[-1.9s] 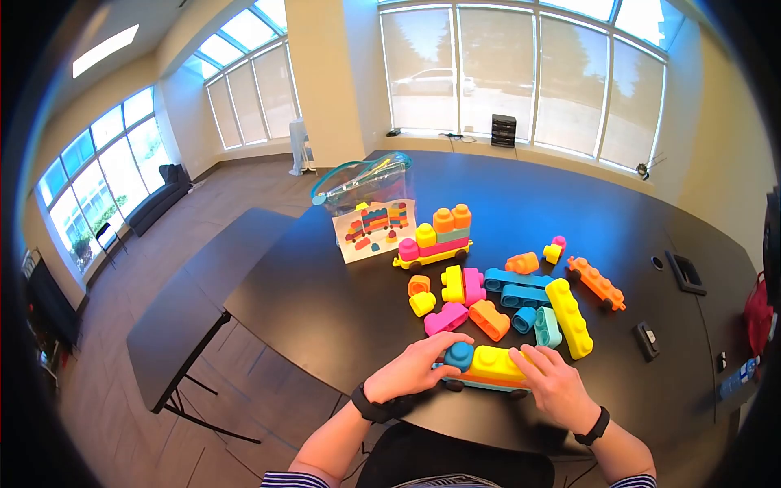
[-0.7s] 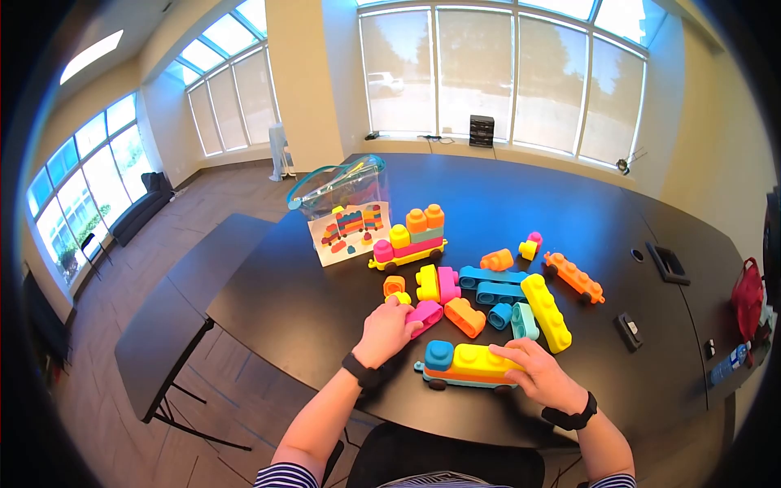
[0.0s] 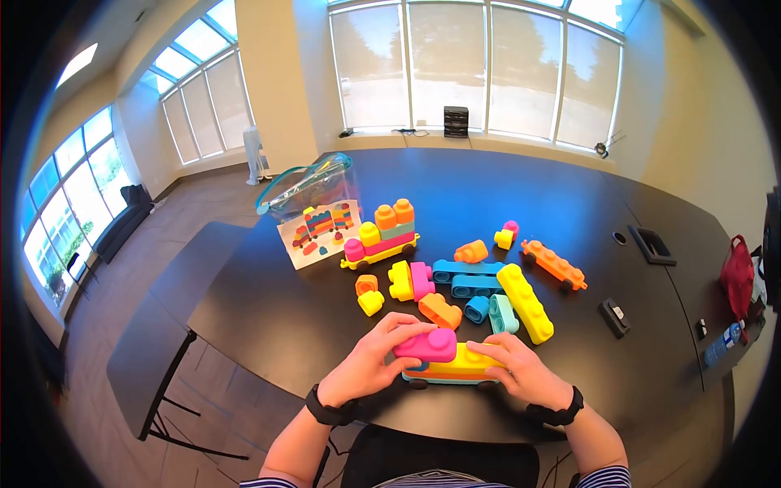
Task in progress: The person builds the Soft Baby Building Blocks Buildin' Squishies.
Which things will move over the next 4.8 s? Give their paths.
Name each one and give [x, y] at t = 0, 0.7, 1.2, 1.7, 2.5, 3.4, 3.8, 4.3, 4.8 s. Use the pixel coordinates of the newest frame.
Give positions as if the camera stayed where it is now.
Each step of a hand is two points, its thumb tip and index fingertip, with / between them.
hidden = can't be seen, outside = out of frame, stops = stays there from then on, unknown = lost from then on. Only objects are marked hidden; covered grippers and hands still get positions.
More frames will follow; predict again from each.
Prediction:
pink two-stud block: [421, 281] [421, 281] [418, 280] [428, 251] [471, 351] [479, 349] stops
long yellow block: [525, 303] [525, 303] [525, 303] [525, 303] [525, 303] [534, 285] [536, 293] stops
blue four-stud block: [466, 270] [466, 270] [466, 270] [466, 270] [466, 270] [466, 270] [466, 268] [475, 269] [458, 299]
left hand: [421, 368]/[435, 328] [422, 373]/[434, 332] [412, 371]/[424, 331] [409, 369]/[424, 331] [420, 373]/[419, 329] [416, 371]/[417, 331] [419, 373]/[417, 333] [421, 371]/[418, 332] [422, 370]/[412, 324]
right hand: [487, 372]/[469, 345] [479, 376]/[459, 346] [423, 296]/[416, 253] [423, 275]/[422, 227] [475, 366]/[459, 328] [533, 298]/[544, 264] [496, 266]/[500, 253] [494, 286]/[492, 260] [500, 326]/[483, 277]

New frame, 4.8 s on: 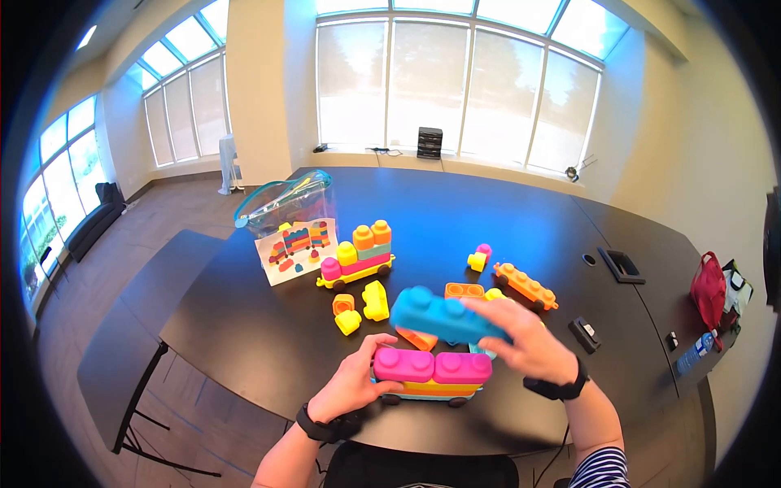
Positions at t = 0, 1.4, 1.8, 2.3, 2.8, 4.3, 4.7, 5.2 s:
teal wheeled wagon with stacked blocks: [432, 389] [440, 392] [450, 389] [447, 389] [444, 390] [444, 380] [454, 386] [476, 279]
pink two-stud block: [404, 365] [417, 379] [426, 379] [424, 379] [425, 380] [420, 373] [425, 380] [446, 267]
pink two-stud block: [463, 367] [466, 382] [474, 381] [471, 381] [467, 381] [473, 375] [481, 383] [508, 273]
blue four-stud block: [447, 320] [453, 373] [467, 371] [462, 368] [459, 368] [457, 356] [466, 363] [487, 245]
orange one-stud block: [343, 304] [343, 304] [342, 299] [373, 295] [413, 352] [401, 340] [413, 347] [432, 224]
left hand: [404, 388]/[394, 343] [344, 317]/[345, 299] [355, 306]/[338, 296] [386, 311]/[378, 278] [421, 370]/[437, 336] [406, 405]/[403, 370] [413, 412]/[412, 374] [436, 298]/[444, 262]
right hand: [481, 345]/[466, 299] [462, 375]/[453, 347] [472, 376]/[463, 349] [468, 374]/[460, 347] [464, 373]/[456, 347] [472, 408]/[474, 364] [477, 410]/[477, 371] [502, 302]/[503, 269]

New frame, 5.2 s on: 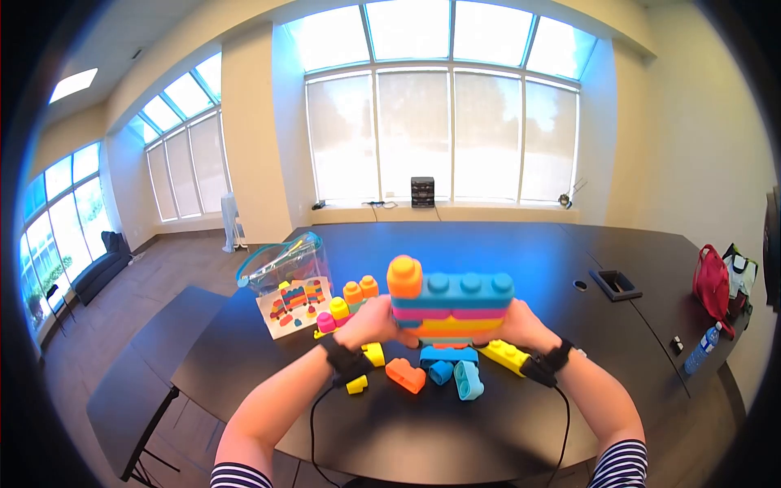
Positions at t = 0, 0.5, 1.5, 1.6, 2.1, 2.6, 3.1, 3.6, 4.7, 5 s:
teal wheeled wagon with stacked blocks: [449, 322] [428, 307] [430, 307] [432, 307] [429, 300] stops
pink two-stud block: [422, 314] [410, 300] [412, 303] [414, 301] [415, 293] [413, 292] [409, 288] stops
pink two-stud block: [480, 314] [447, 295] [446, 297] [449, 297] [447, 291] [442, 293] [436, 290] [434, 288] [442, 288] [442, 288]
blue four-stud block: [454, 290] [430, 281] [430, 285] [432, 284] [432, 277] [428, 279] stops
orange one-stud block: [405, 277] [397, 274] [400, 279] [402, 276] [404, 267] [404, 268] [401, 262] stops
yellow one-stud block: hidden hidden [472, 305] [464, 324] [395, 424] [395, 424] [395, 424] [395, 424] [395, 423] [386, 397]
pink one-stud block: hidden hidden [480, 298] [471, 314] [465, 329] stops
yellow wheeled wagon with stacked blocks: [347, 309] [347, 309] [347, 309] [347, 309] [347, 309] [357, 309] [361, 308] [363, 308] [355, 311] [355, 311]
left hand: [414, 342]/[419, 310] [401, 326]/[397, 310] [407, 326]/[400, 312] [408, 324]/[401, 311] [369, 276]/[354, 247] [366, 310]/[356, 286] [368, 306]/[360, 285] [373, 303]/[364, 277] [408, 435]/[406, 416] [397, 415]/[394, 389]
right hand: [475, 341]/[475, 310] [449, 319]/[448, 303] [469, 320]/[467, 309] [461, 334]/[460, 325] [456, 289]/[463, 251] [437, 298]/[435, 271] [433, 294]/[431, 267] [427, 286]/[432, 256] [530, 348]/[538, 327] [518, 324]/[531, 314]

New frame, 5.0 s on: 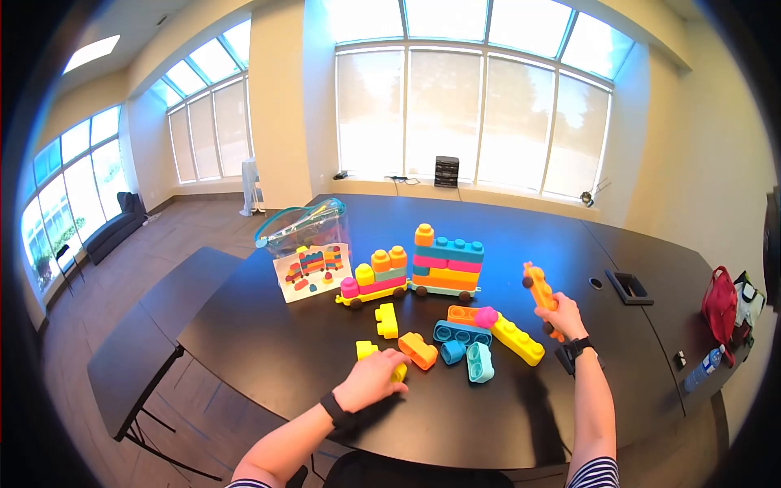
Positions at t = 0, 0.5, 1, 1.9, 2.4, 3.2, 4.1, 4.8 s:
yellow one-stud block: [398, 371] [389, 356] stops
orange wheeled wagon base: [542, 296] [470, 378] [451, 393] [448, 393] [445, 391] [444, 392] [441, 393] [425, 400]
blue three-stud block: [461, 334] [461, 334] [461, 334] [456, 332] [456, 336] [442, 363] [460, 342] [427, 386]
left hand: [406, 391]/[407, 363] [390, 375]/[388, 338] [384, 376]/[388, 335] [415, 414]/[418, 379] [408, 404]/[408, 379] [398, 392]/[398, 391] stops
right hand: [535, 311]/[548, 304] [467, 397]/[474, 379] [465, 410]/[466, 383] [475, 335]/[466, 315] [470, 340]/[463, 324] [455, 376]/[452, 349] [464, 353]/[467, 326] [437, 399]/[425, 379]

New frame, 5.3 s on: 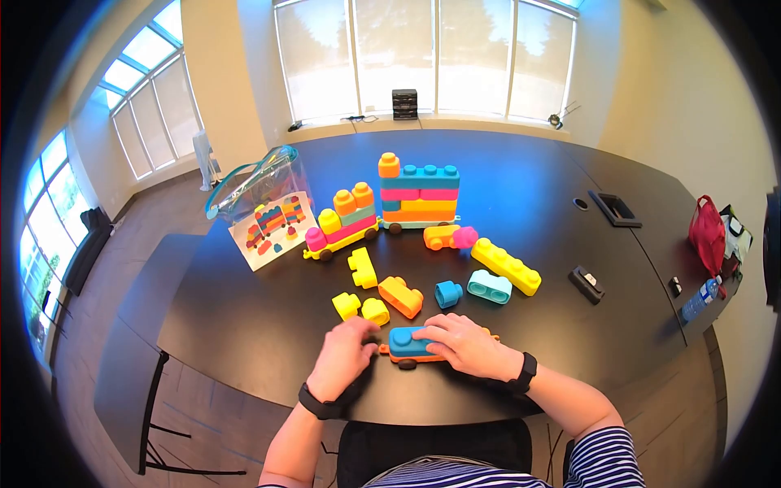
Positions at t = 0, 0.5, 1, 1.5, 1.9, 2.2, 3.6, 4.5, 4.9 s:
yellow one-stud block: [375, 311] [376, 314] [453, 309] [485, 326] [482, 338] stops
orange wheeled wagon base: [425, 357] [437, 358] [459, 352] [445, 354] [442, 356] stops
blue three-stud block: [421, 343] [431, 343] [439, 341] [430, 339] [429, 339] [430, 340] [431, 341] [430, 343] [442, 344]
orange two-stud block: [400, 296] [400, 296] [400, 296] [400, 296] [400, 296] [400, 296] [403, 296] [406, 317] [418, 336]
left hand: [376, 347]/[376, 327] [372, 319]/[370, 300] [436, 340]/[424, 279] [416, 361]/[414, 326] [415, 360]/[412, 325] [414, 360]/[411, 327] [386, 296]/[402, 279] [402, 330]/[398, 294] [412, 354]/[428, 322]
right hand: [430, 349]/[417, 336] [442, 329]/[436, 297] [456, 317]/[450, 289] [494, 335]/[483, 306] [488, 346]/[477, 322] stops

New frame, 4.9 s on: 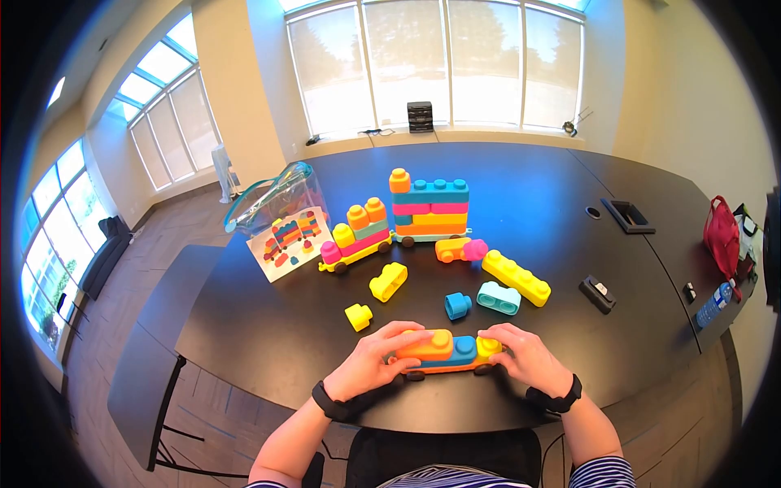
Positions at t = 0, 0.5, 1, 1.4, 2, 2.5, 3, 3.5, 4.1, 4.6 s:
yellow one-stud block: [488, 348] [485, 348] [468, 347] [465, 346] [468, 348] [469, 350] [471, 353] hidden hidden hidden
pink one-stud block: [473, 250] [473, 250] [467, 251] [458, 284] stops
orange wheeled wagon base: [445, 367] [443, 368] [428, 367] [426, 366] [428, 369] stops
blue three-stud block: [449, 354] [445, 356] [429, 355] [428, 355] [430, 357] [431, 359] [432, 359] [425, 365] stops
orange two-stud block: [423, 345] [418, 347] [391, 342] [387, 342] [390, 347] [389, 353] [392, 350] [396, 347] stops
orange two-stud block: [451, 250] [451, 250] [451, 250] [447, 250] [453, 258] [449, 253] [465, 327] [461, 345] stops
left hand: [418, 363]/[433, 332] [411, 367]/[426, 333] [395, 370]/[408, 334] [399, 368]/[411, 333] [401, 370]/[413, 334] [401, 370]/[414, 336] [401, 371]/[415, 335] [401, 368]/[416, 333] [401, 370]/[415, 334] [406, 371]/[420, 335]
right hand: [494, 358]/[483, 334] [493, 357]/[482, 337] [466, 260]/[472, 244] [461, 269]/[453, 244] [467, 255]/[456, 245] [456, 263]/[451, 235] [476, 341]/[457, 306] [465, 360]/[450, 332] [465, 359]/[451, 333] [453, 356]/[455, 336]

